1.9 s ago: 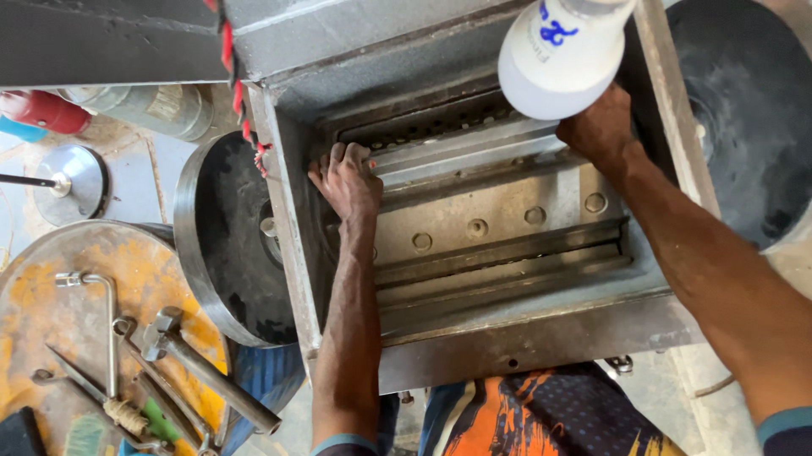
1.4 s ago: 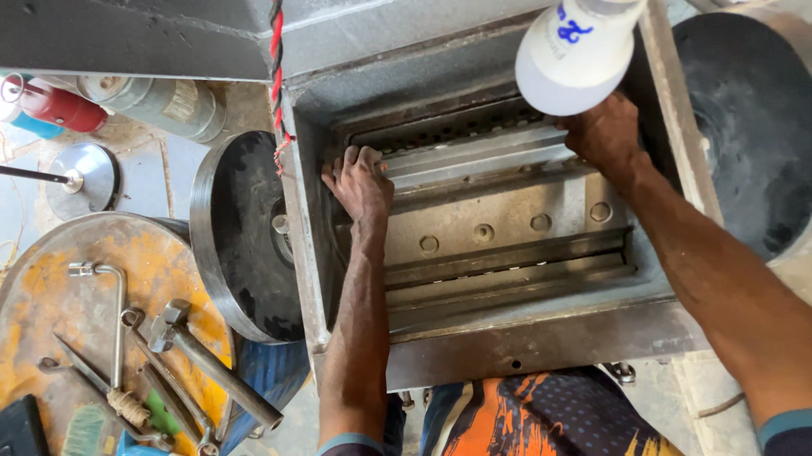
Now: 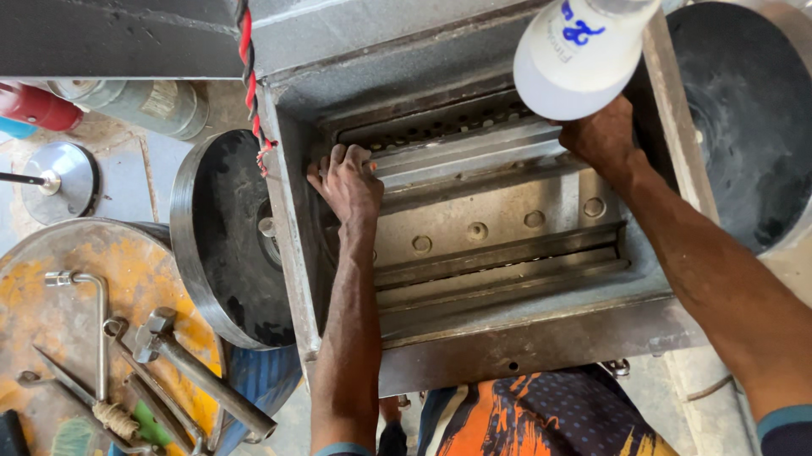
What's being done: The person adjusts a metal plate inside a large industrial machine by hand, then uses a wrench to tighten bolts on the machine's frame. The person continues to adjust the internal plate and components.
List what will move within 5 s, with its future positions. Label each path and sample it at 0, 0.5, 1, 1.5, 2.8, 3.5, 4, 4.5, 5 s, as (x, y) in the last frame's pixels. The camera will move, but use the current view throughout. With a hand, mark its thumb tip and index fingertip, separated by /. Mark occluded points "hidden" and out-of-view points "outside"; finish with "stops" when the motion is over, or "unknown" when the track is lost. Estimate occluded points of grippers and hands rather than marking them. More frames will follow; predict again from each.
left hand: (364, 169)/(364, 156) (370, 169)/(366, 157) (368, 174)/(367, 162) (371, 168)/(371, 163) (374, 165)/(377, 161) (378, 165)/(380, 162) (374, 169)/(381, 161) (370, 166)/(376, 163) (369, 165)/(374, 165)
right hand: (562, 105)/(560, 99) (569, 109)/(560, 106) (568, 118)/(566, 118) (565, 117)/(571, 120) (569, 118)/(568, 116) (575, 118)/(574, 116) (584, 123)/(582, 120) (578, 117)/(574, 117) (563, 113)/(563, 115)

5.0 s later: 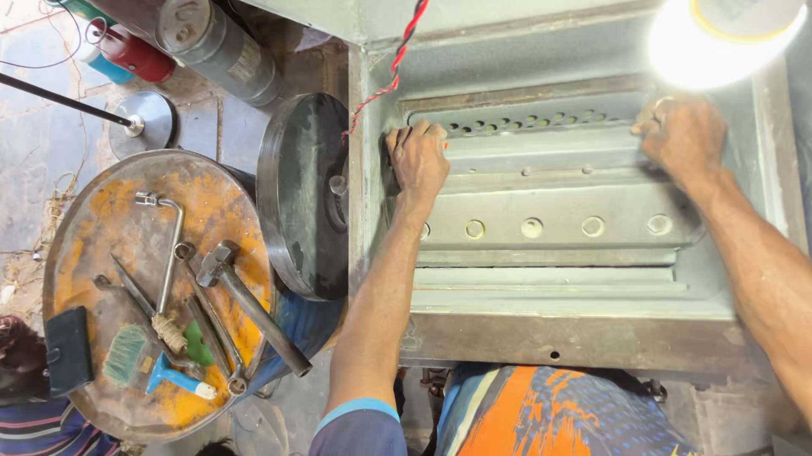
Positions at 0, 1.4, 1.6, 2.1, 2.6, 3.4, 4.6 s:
right hand: (643, 125)/(642, 128) (641, 127)/(658, 124) (642, 126)/(657, 124) (643, 128)/(658, 122) (646, 124)/(659, 113) stops

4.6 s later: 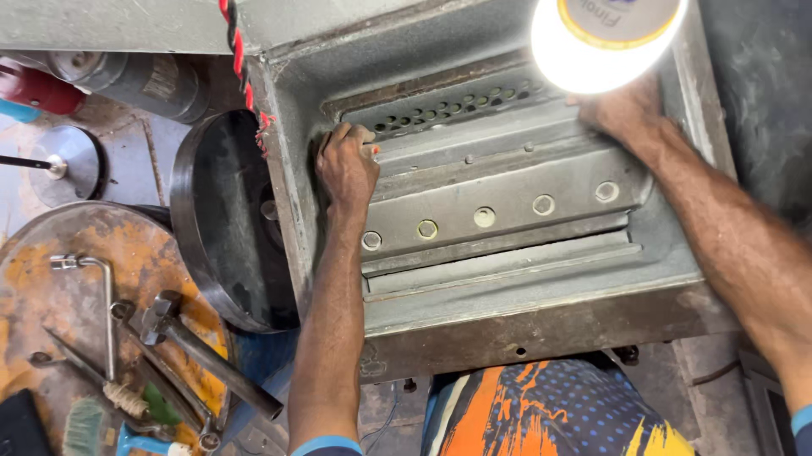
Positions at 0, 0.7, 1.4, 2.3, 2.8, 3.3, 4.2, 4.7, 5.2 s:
left hand: (363, 149)/(367, 138) (364, 164)/(368, 149) (363, 162)/(365, 151) (360, 163)/(366, 148) (362, 164)/(367, 149) (358, 168)/(366, 150) (361, 162)/(367, 143) (367, 162)/(369, 146) (370, 158)/(370, 146)
right hand: (582, 102)/(578, 82) (576, 99)/(586, 89) (572, 109)/(569, 105) (571, 112)/(569, 100) (572, 117)/(566, 104) (572, 112)/(587, 108) (571, 98)/(581, 75) (576, 99)/(585, 67) (582, 106)/(584, 84)

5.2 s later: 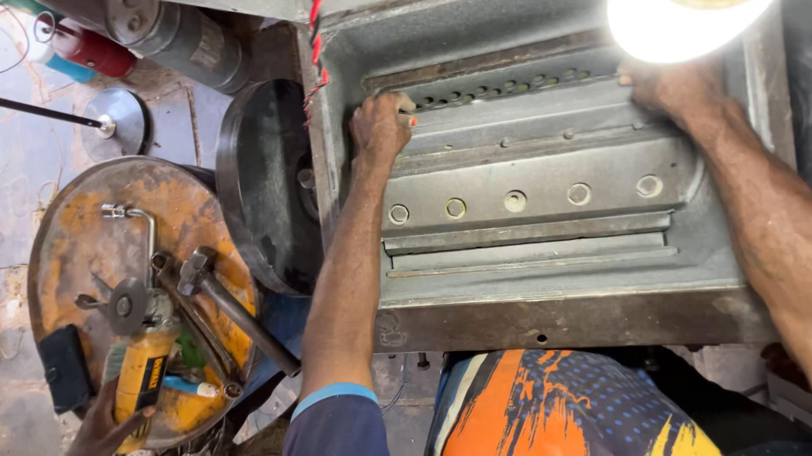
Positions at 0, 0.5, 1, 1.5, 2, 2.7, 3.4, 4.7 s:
left hand: (408, 119)/(410, 107) (407, 121)/(411, 108) (410, 162)/(409, 144) (423, 187)/(412, 192) (426, 206)/(423, 201) (422, 208)/(441, 165) (419, 213)/(443, 171) (441, 227)/(466, 160)
right hand: (633, 81)/(638, 58) (632, 88)/(634, 83) (650, 124)/(635, 111) (640, 174)/(642, 167) (632, 197)/(639, 195) (596, 79)/(627, 70) (607, 64)/(613, 23) (612, 71)/(627, 45)

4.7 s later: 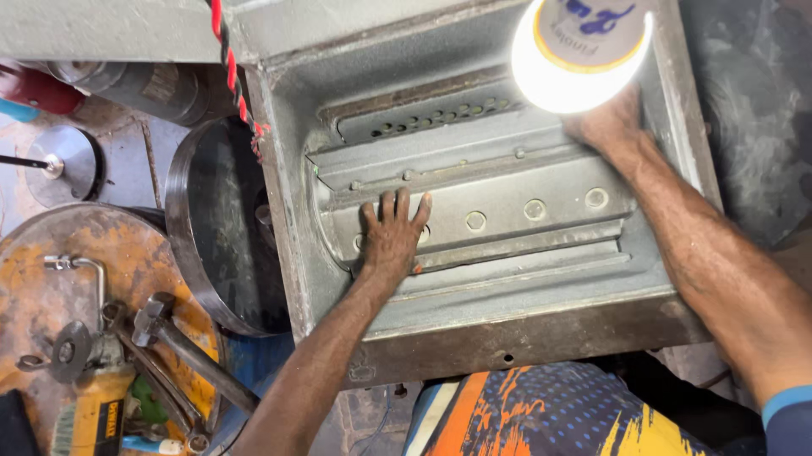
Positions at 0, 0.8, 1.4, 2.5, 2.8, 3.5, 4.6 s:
left hand: (411, 263)/(428, 197) (410, 252)/(411, 200) (411, 253)/(407, 198) stops
right hand: (556, 105)/(567, 80) (562, 110)/(577, 97) (568, 122)/(572, 107) (561, 115)/(571, 90) (558, 115)/(572, 80) (559, 112)/(574, 80) (560, 112)/(579, 87)

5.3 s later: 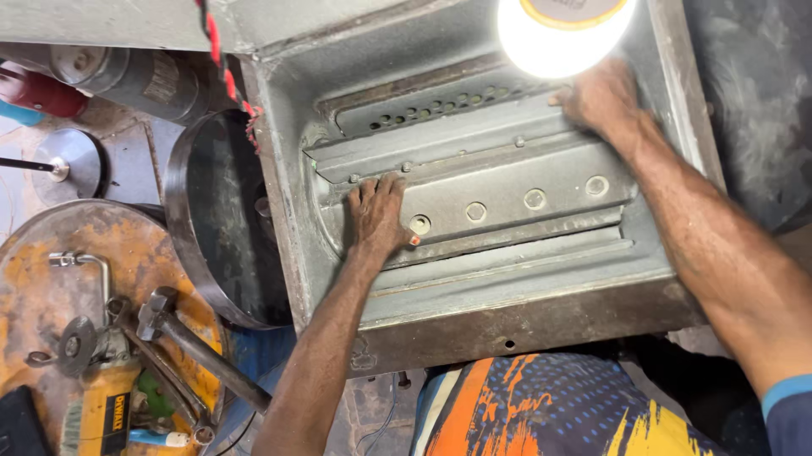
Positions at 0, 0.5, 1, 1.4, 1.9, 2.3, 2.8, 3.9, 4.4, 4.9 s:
left hand: (412, 242)/(399, 181) (408, 164)/(405, 142) (398, 178)/(403, 165) (408, 206)/(407, 200) (410, 235)/(407, 219) (433, 259)/(430, 162) (435, 257)/(438, 168) (419, 242)/(429, 181) (416, 230)/(431, 185) (417, 233)/(432, 184)
right hand: (553, 101)/(574, 80) (553, 116)/(567, 114) (592, 159)/(566, 129) (592, 185)/(587, 172) (585, 211)/(575, 204) (589, 218)/(586, 219) (554, 109)/(569, 84) (551, 100)/(576, 92) (562, 116)/(568, 107) (561, 108)/(574, 98)

